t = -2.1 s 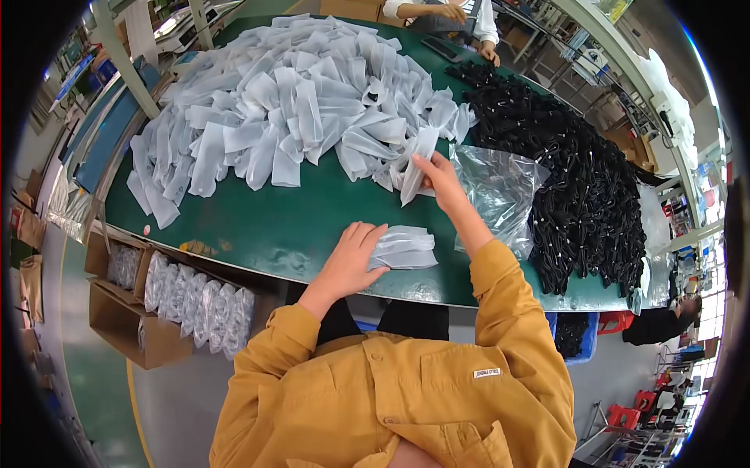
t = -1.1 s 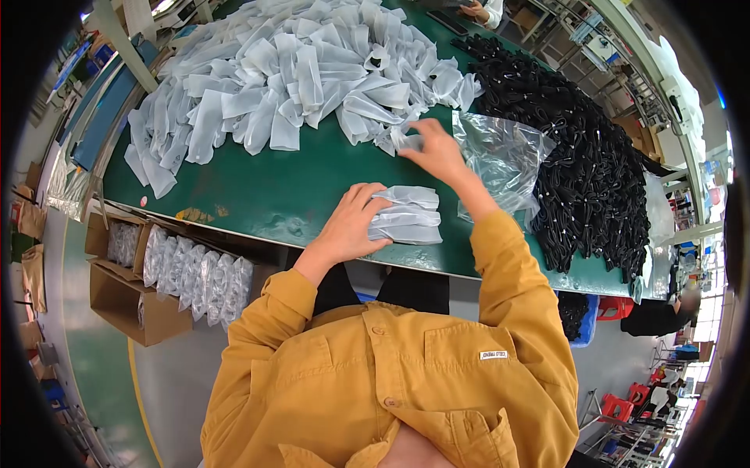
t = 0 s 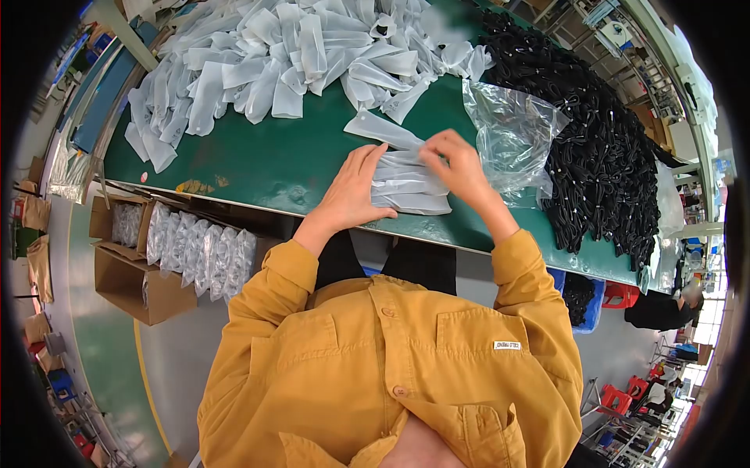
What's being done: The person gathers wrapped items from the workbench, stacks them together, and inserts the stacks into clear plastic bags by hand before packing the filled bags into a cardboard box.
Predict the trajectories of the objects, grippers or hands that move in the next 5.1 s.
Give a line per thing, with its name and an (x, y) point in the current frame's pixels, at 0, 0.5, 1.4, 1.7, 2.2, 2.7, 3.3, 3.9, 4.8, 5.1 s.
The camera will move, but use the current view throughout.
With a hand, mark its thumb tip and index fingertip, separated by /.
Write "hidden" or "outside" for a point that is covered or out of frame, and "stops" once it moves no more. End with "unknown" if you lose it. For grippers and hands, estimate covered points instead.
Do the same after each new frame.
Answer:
clear plastic bag: (513, 138) (513, 138) (513, 138) (513, 138) (513, 138) (513, 138) (513, 138) (513, 138) (456, 140) (449, 140)
stack of white wrapped items: (408, 185) (409, 179) (401, 176) (387, 173) (382, 174) (379, 176) (381, 175) (464, 208) (505, 185) (485, 178)
left hand: (392, 213)/(385, 146) (390, 212)/(388, 157) (392, 210)/(385, 142) (376, 195)/(357, 137) (365, 199)/(364, 190) (362, 196)/(360, 193) (378, 162)/(363, 139) (422, 163)/(424, 153) (494, 194)/(517, 185) (483, 208)/(515, 203)
right hand: (421, 158)/(424, 148) (409, 155)/(407, 140) (415, 184)/(407, 143) (411, 217)/(399, 149) (409, 217)/(397, 148) unknown

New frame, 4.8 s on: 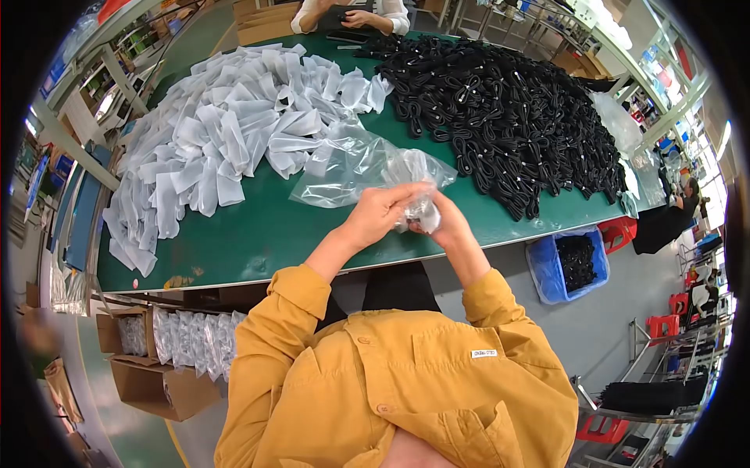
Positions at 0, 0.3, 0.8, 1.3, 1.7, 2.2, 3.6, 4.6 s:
clear plastic bag: (363, 170) (364, 171) (421, 200) (422, 200) (423, 203) (422, 203) (430, 197) (430, 197)
stack of white wrapped items: (412, 187) (397, 189) (428, 171) stops
left hand: (407, 199)/(422, 182) (404, 216)/(428, 198) (452, 264)/(474, 247) (447, 275)/(469, 258) (444, 279)/(464, 264) (444, 279)/(464, 264) (341, 240)/(345, 224) (285, 228)/(279, 206)
right hand: (422, 189)/(413, 186) (404, 205)/(404, 191) (414, 185)/(444, 159) (426, 191)/(435, 165) (423, 201)/(425, 183) (420, 195)/(428, 184) (524, 189)/(523, 181) (293, 178)/(298, 173)

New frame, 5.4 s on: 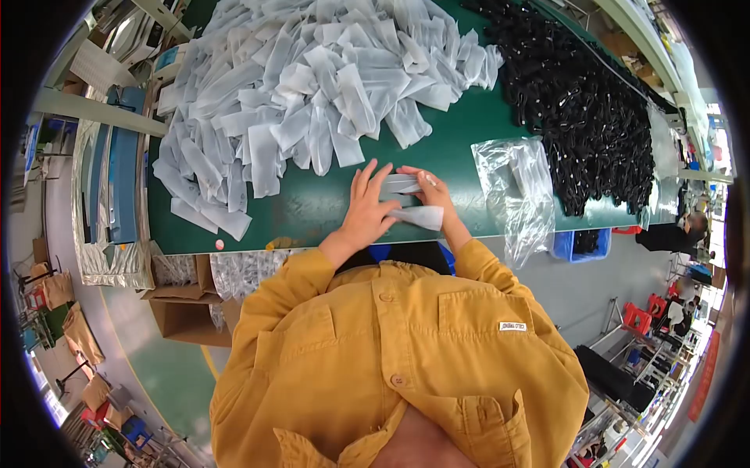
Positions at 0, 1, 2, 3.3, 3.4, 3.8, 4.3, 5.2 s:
stack of white wrapped items: (412, 215) (424, 204) (426, 201) (424, 199) (426, 201) (440, 206) (434, 199) (445, 196)
left hand: (397, 219)/(394, 209) (405, 224)/(404, 202) (409, 223)/(408, 192) (410, 223)/(404, 182) (412, 225)/(408, 185) (420, 224)/(422, 186) (425, 216)/(425, 183) (423, 178)/(433, 169)
right hand: (421, 170)/(405, 169) (436, 171)/(440, 160) (411, 111)/(405, 104) (432, 126)/(434, 126) (437, 153)/(440, 154) (434, 183)/(441, 168) (433, 218)/(431, 182) (427, 216)/(436, 181)

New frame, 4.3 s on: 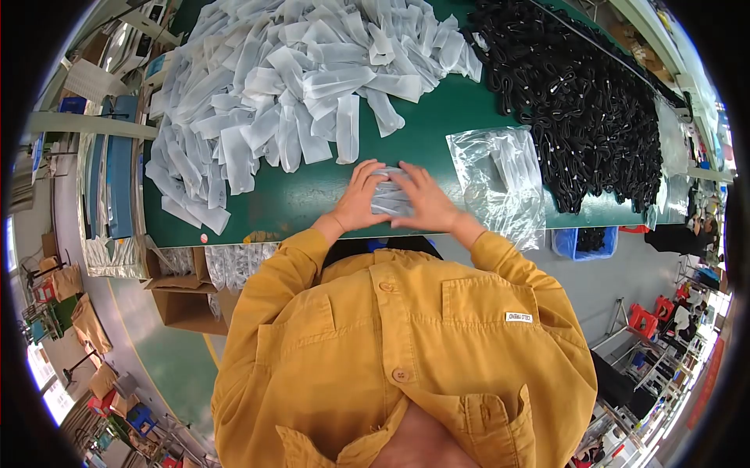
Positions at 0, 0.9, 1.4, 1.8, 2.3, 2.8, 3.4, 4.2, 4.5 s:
clear plastic bag: (498, 185) (498, 185) (498, 185) (506, 183) (493, 166) (482, 163) (480, 163) (487, 158) (487, 153)
stack of white wrapped items: (391, 194) (397, 190) (548, 275) (516, 283) (500, 214) (491, 192) (461, 168) (471, 136) (470, 130)
left hand: (391, 211)/(389, 178) (389, 172)/(401, 162) (480, 271)/(498, 268) (509, 250)/(518, 248) (498, 226)/(506, 215) (472, 222)/(485, 206) (472, 227)/(481, 212) (461, 225)/(470, 207) (398, 128)/(395, 111)
right hand: (400, 213)/(396, 176) (395, 211)/(401, 175) (532, 280)/(549, 275) (508, 298)/(521, 280) (501, 226)/(497, 215) (515, 201)/(500, 188) (459, 182)/(470, 173) (464, 168)/(483, 158) (500, 225)/(504, 232)

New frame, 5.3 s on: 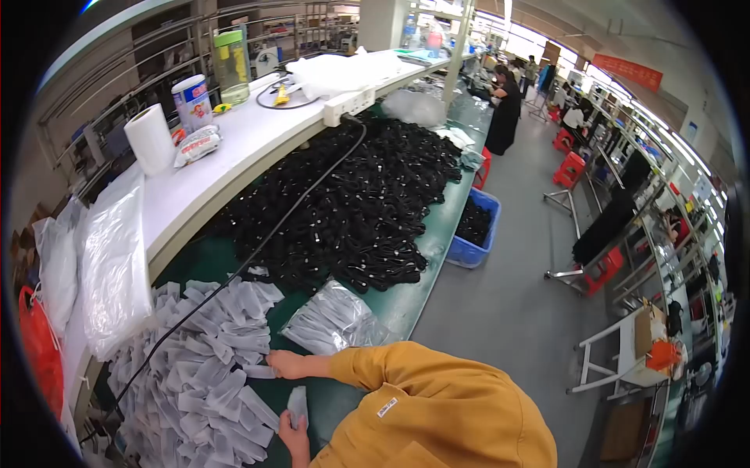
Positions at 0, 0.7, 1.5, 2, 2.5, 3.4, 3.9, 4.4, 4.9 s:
stack of white wrapped items: (298, 406) (316, 408) (316, 421) (313, 432) (310, 423) (313, 419) (316, 416) (306, 420) (305, 420)
left hand: (303, 419)/(292, 413) (318, 418)/(307, 412) (318, 438)/(304, 425) (318, 445)/(302, 438) (325, 441)/(305, 431) (325, 435)/(304, 423) (326, 433)/(299, 416) (324, 430)/(294, 415) (318, 428)/(293, 411)
right hand: (279, 374)/(272, 367) (335, 410)/(326, 402) (280, 390)/(273, 396) (286, 404)/(283, 403) (232, 409)/(225, 406) (309, 394)/(307, 394) (299, 395)/(289, 388) (320, 419)/(289, 411) (321, 422)/(292, 408)

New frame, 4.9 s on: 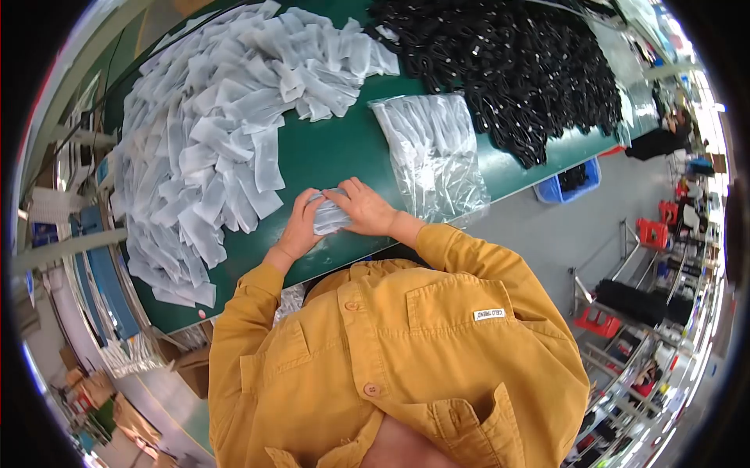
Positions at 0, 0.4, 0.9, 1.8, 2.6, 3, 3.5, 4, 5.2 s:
clear plastic bag: (431, 154) (431, 154) (445, 151) (441, 139) (443, 137) (443, 135) (415, 133) stops
stack of white wrapped items: (330, 213) (485, 241) (457, 219) (432, 143) (427, 136) (415, 126) hidden hidden (414, 129)
white wrapped item: hidden hidden hidden hidden hidden hidden hidden (275, 160) (290, 198)
left hand: (336, 231)/(326, 197) (433, 253)/(438, 215) (455, 218)/(459, 214) (463, 207)/(458, 203) (460, 207)/(456, 204) (465, 223)/(457, 216) (350, 168)/(336, 153) (297, 186)/(282, 166) (302, 213)/(289, 208)
right hand: (344, 226)/(328, 192) (467, 261)/(494, 237) (447, 233)/(474, 212) (430, 174)/(430, 150) (432, 161)/(436, 156) (408, 156)/(412, 157) (420, 173)/(423, 178) (399, 129)/(402, 123) (293, 177)/(289, 179)

